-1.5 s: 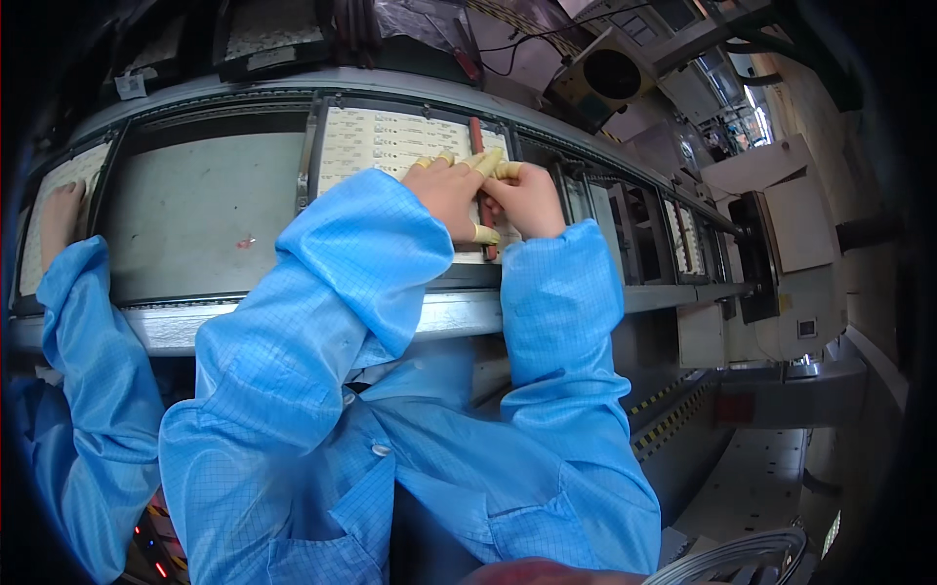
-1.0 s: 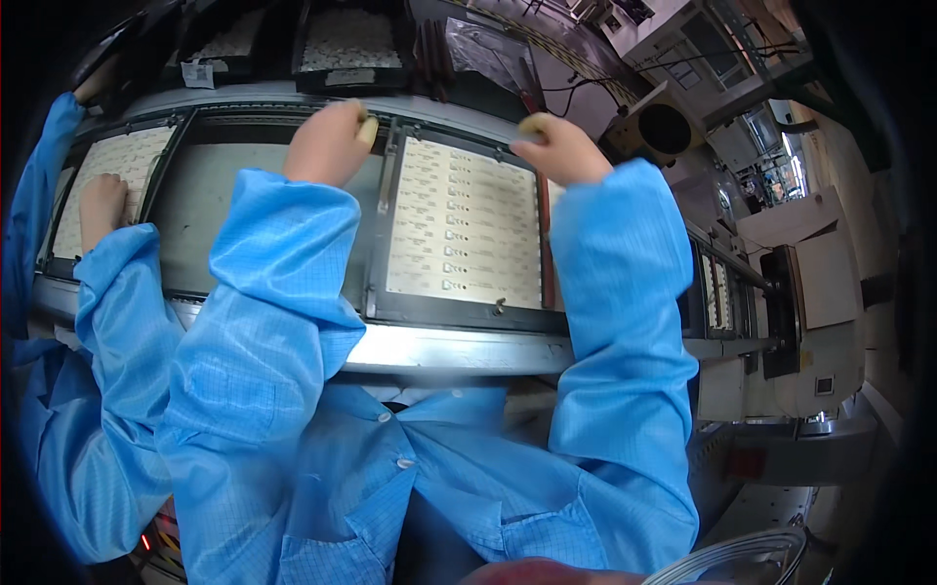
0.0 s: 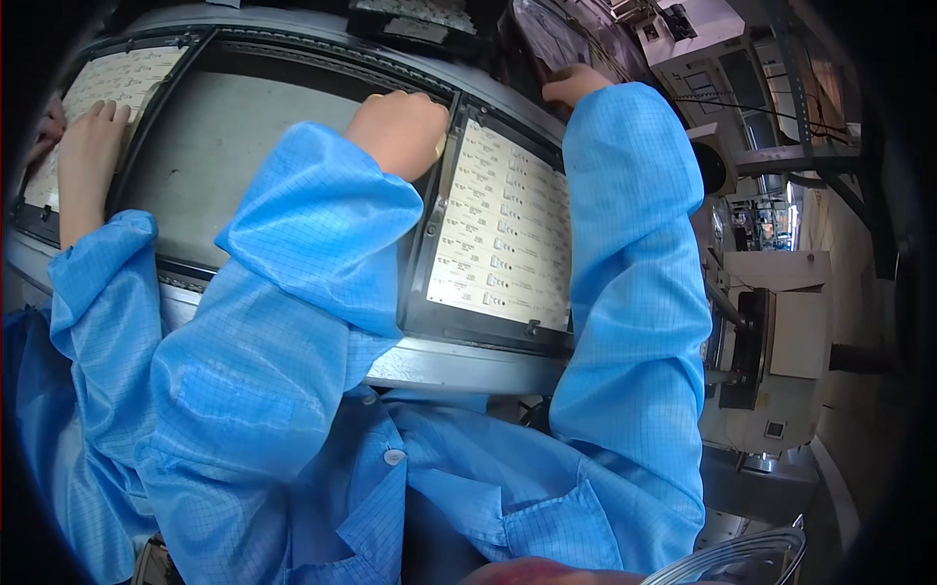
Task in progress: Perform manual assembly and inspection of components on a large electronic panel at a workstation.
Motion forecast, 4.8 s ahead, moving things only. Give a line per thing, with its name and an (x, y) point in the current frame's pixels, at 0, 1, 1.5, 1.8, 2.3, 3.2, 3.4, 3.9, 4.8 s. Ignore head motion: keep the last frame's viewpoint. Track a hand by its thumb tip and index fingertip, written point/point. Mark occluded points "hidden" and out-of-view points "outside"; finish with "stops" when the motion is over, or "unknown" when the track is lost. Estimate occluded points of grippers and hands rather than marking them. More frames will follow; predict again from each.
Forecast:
white circuit panel in black carrier: (508, 227) (508, 227) (508, 227) (508, 227) (508, 227) (548, 241) (532, 220) (573, 259) (583, 235)
white circuit panel in black carrier: (100, 124) (100, 124) (100, 124) (100, 124) (100, 124) (100, 124) (92, 127) (98, 102) (78, 110)
red hold-down bar: (545, 76) (546, 234) (525, 230) (523, 226) (518, 223) (551, 227) stops
left hand: (437, 135)/(424, 128) (436, 134)/(437, 128) (444, 143)/(440, 135) (447, 141)/(441, 133) (469, 124)/(448, 111) (233, 169)/(216, 145) (194, 164)/(161, 118) (117, 139)/(97, 136) (97, 147)/(83, 145)
right hand: (546, 91)/(555, 87) (544, 243)/(558, 202) (519, 243)/(538, 206) (514, 242)/(534, 206) (500, 230)/(528, 199) (413, 187)/(423, 177) (399, 176)/(405, 165) (469, 196)/(480, 193) (544, 231)/(553, 229)

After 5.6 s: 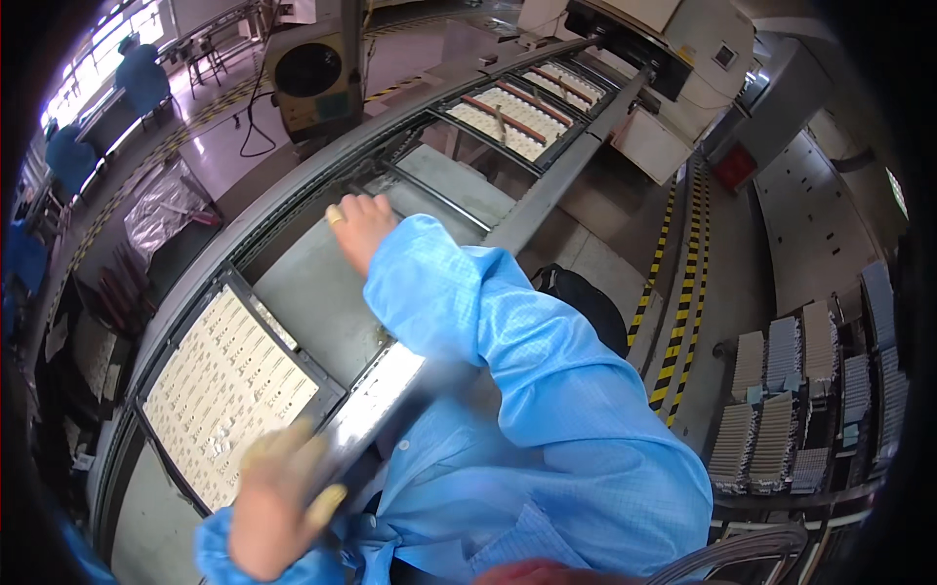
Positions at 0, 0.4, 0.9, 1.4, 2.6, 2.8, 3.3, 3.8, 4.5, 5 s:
white circuit panel in black carrier: (227, 398) (235, 414) (212, 427) (199, 428) stops
small white connector: hidden hidden hidden hidden hidden hidden (173, 449) (182, 468) hidden hidden
small white connector: hidden hidden (215, 444) (215, 444) (215, 444) (215, 444) (215, 444) (215, 444) (218, 428) (239, 402)
left hand: (322, 487)/(297, 437) (124, 448)/(123, 446) (131, 439)/(130, 434) (204, 475)/(198, 447) (212, 453)/(208, 438) (214, 453)/(210, 438) (176, 462)/(168, 442) (182, 480)/(179, 461) (202, 484)/(195, 470) (202, 478)/(194, 464)
right hand: (339, 232)/(330, 216) (333, 241)/(326, 235) (139, 322)/(119, 322) (276, 404)/(262, 394) (272, 334)/(259, 323) (271, 334)/(257, 326) (266, 367)/(252, 356) (270, 385)/(261, 379) (237, 418)/(225, 404) (263, 390)/(244, 377)

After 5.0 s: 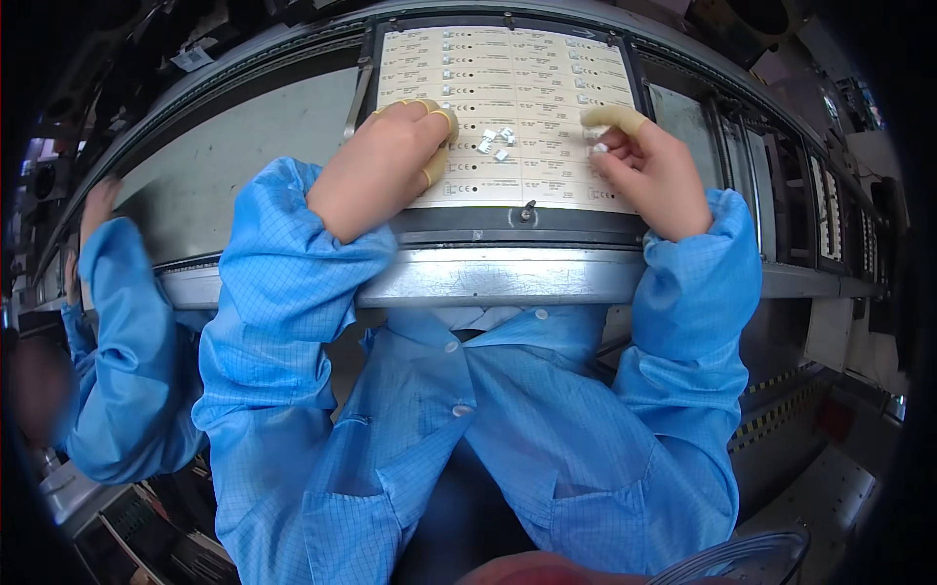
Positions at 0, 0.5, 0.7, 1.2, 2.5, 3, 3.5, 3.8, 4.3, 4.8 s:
small white connector: (502, 154) (502, 154) (502, 154) (502, 154) (502, 154) (553, 176) hidden hidden hidden hidden
small white connector: (485, 145) (485, 145) (485, 145) (485, 145) (419, 141) hidden hidden hidden hidden hidden
small white connector: hidden (483, 128) (483, 128) (483, 128) (483, 128) (483, 128) (483, 128) (479, 128) (460, 117) (456, 177)
small white connector: hidden (500, 129) (500, 129) (500, 129) (500, 129) (500, 129) (500, 129) (500, 129) (500, 129) (525, 132)
left hand: (438, 154)/(443, 135) (434, 151)/(434, 134) (436, 148)/(436, 132) (437, 146)/(440, 132) (417, 142)/(431, 129) (420, 172)/(425, 155) (424, 178)/(424, 161) (464, 136)/(459, 117) (452, 130)/(457, 114) (434, 192)/(445, 171)
right hand: (596, 156)/(590, 130) (608, 147)/(601, 131) (604, 149)/(596, 131) (608, 145)/(600, 128) (525, 166)/(514, 138) (553, 183)/(557, 171) (622, 201)/(614, 187) (614, 200)/(599, 185) (594, 200)/(583, 183) (530, 152)/(531, 123)

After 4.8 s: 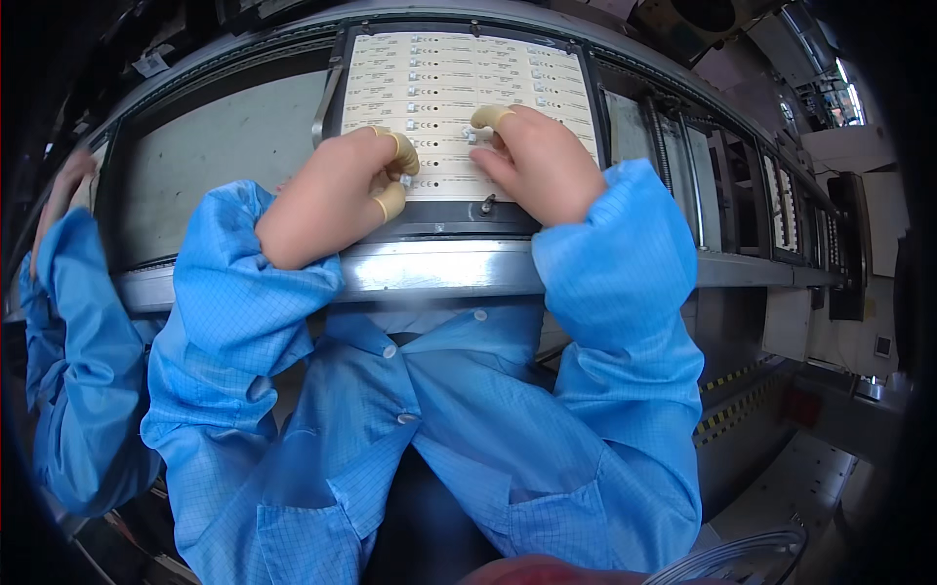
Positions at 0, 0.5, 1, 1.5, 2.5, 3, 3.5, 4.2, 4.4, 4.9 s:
red hold-down bar: hidden hidden hidden hidden hidden outside (480, 56) (549, 96) (547, 99) (551, 106)
small white connector: (473, 136) (462, 133) (466, 128) outside hidden hidden hidden hidden hidden hidden
left hand: (384, 189)/(395, 169) (388, 192)/(393, 176) (394, 196)/(402, 180) (291, 58)/(289, 52) (325, 90)/(334, 84) (303, 28)/(340, 38) (520, 3)/(515, 45) (509, 104)/(521, 69) (513, 108)/(545, 64) (558, 129)/(555, 73)
right hand: (478, 149)/(478, 122) (472, 143)/(478, 133) (467, 131)/(466, 113) outside outside outside (588, 193)/(601, 104) (555, 135)/(563, 85) (549, 137)/(558, 95) (616, 140)/(632, 121)

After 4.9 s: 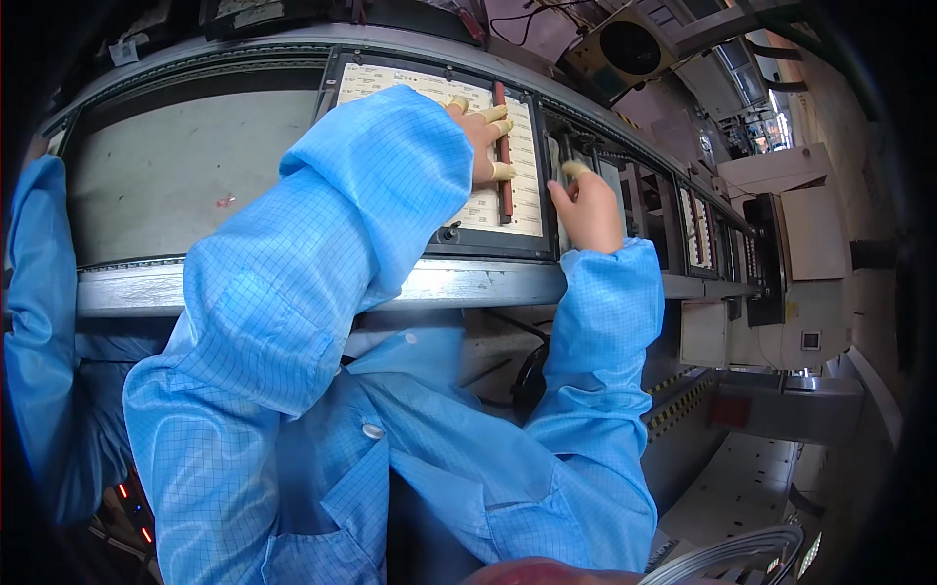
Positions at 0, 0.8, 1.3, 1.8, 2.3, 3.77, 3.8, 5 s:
red hold-down bar: hidden hidden hidden hidden outside (439, 139) (440, 137) (429, 143)
left hand: (503, 170)/(504, 121) (509, 188)/(514, 123) (307, 80)/(303, 76) (299, 108)/(291, 106) (309, 83)/(304, 82) (344, 75)/(351, 82) (344, 76)/(351, 83) (431, 122)/(418, 116)
right hand: (549, 182)/(563, 166) (519, 143)/(517, 125) (461, 64)/(466, 52) (362, 28)/(382, 3) (394, 14)/outside (432, 165)/(444, 122) (431, 164)/(444, 122) (413, 158)/(452, 111)

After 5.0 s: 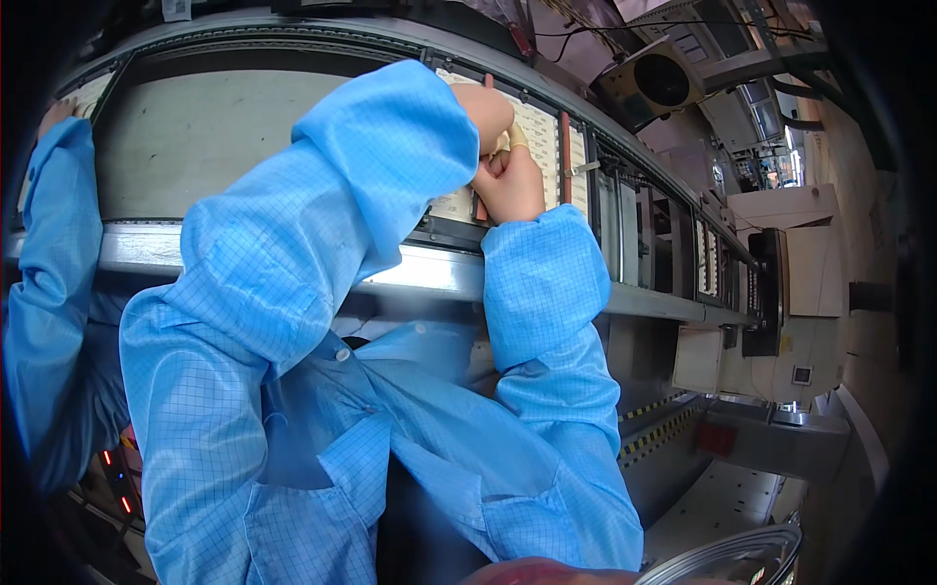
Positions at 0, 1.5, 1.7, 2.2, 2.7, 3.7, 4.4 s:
white circuit panel in black carrier: (512, 154) (534, 151) (534, 147) (560, 152) stops
white circuit panel in black carrier: (85, 99) (102, 104) (101, 106) hidden hidden (179, 95) (199, 96)
red hold-down bar: (485, 149) (525, 139) stops
left hand: (490, 130)/(477, 122) (139, 120)/(132, 111) (123, 129)/(109, 120) (120, 139)/(110, 142) (119, 121)/(106, 115) (237, 136)/(239, 101) (196, 74)/(206, 61)
right hand: (468, 162)/(508, 122) (500, 195)/(544, 194) (502, 193)/(544, 194) (537, 196)/(563, 197) (476, 158)/(489, 150) (422, 142)/(441, 133) (268, 70)/(270, 57)

